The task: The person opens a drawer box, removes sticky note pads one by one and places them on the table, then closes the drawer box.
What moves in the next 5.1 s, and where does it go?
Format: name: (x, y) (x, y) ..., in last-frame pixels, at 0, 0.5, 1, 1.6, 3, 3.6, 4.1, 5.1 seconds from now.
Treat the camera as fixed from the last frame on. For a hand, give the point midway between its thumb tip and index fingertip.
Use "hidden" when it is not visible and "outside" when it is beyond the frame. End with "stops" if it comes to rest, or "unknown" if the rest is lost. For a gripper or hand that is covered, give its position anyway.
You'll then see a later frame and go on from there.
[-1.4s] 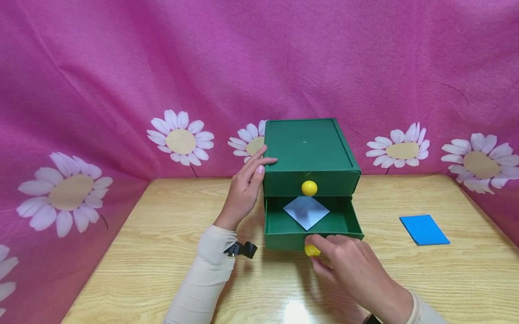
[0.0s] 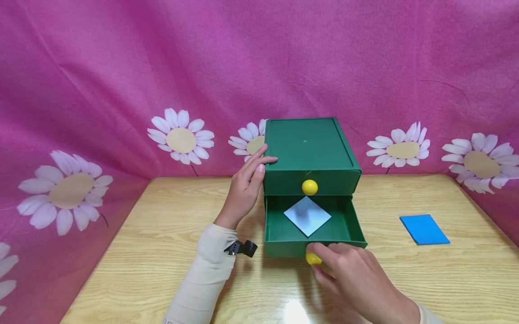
green plastic drawer with yellow knob: (314, 228) (314, 229) (315, 231) (314, 233) (316, 237) (315, 238) stops
right hand: (310, 261) (310, 264) (310, 268) (311, 272) (312, 283) (312, 286) (313, 288) (312, 293)

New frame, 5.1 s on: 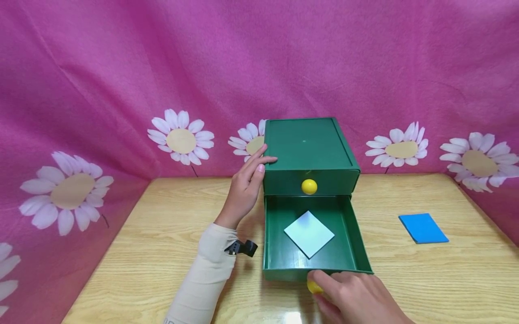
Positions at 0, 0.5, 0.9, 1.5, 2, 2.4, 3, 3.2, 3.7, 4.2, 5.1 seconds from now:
right hand: (312, 292) (313, 287) (314, 276) (317, 252) (315, 242) (311, 234) stops

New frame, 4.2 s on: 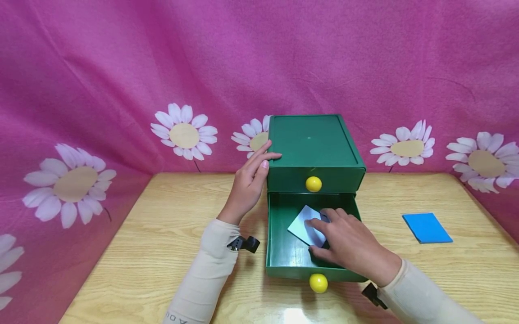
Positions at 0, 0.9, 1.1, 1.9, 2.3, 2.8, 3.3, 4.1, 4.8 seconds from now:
pale blue sticky note pad: (311, 227) (311, 227) (311, 227) (310, 224) (310, 219) (313, 215) (316, 216) (329, 217) (348, 219)
right hand: (311, 233) (311, 233) (311, 233) (312, 230) (311, 224) (314, 221) (319, 224) (332, 226) (348, 229)

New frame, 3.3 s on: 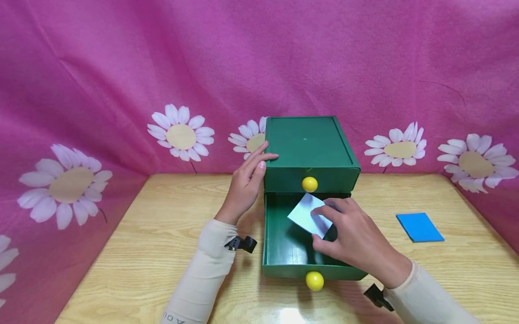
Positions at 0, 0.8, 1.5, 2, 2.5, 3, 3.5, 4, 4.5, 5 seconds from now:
pale blue sticky note pad: (312, 216) (325, 217) (342, 218) (354, 218) (364, 216) (370, 213) (378, 212) (387, 209) (390, 210) (390, 212)
right hand: (315, 223) (327, 226) (343, 228) (355, 228) (363, 223) (369, 220) (374, 217) (382, 213) (385, 209) (382, 214)

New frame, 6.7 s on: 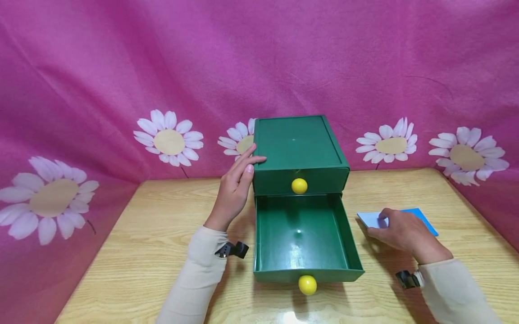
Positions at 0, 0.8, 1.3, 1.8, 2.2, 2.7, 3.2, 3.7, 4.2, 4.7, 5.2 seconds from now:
right hand: (372, 225) (372, 230) (372, 233) (372, 232) (372, 234) (372, 234) (372, 232) (373, 226) (366, 219) (358, 216) (353, 219)

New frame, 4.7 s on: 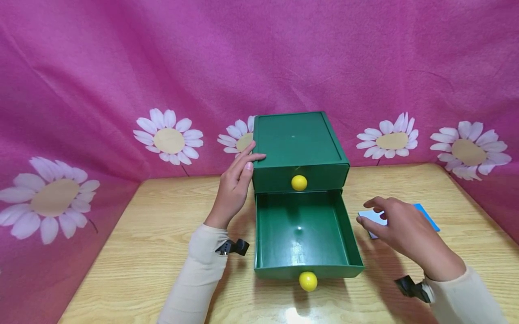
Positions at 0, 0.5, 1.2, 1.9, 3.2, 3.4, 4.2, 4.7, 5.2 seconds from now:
right hand: (359, 212) (354, 215) (339, 238) (319, 269) (305, 294) (304, 294) (305, 291) (304, 283) (305, 273)

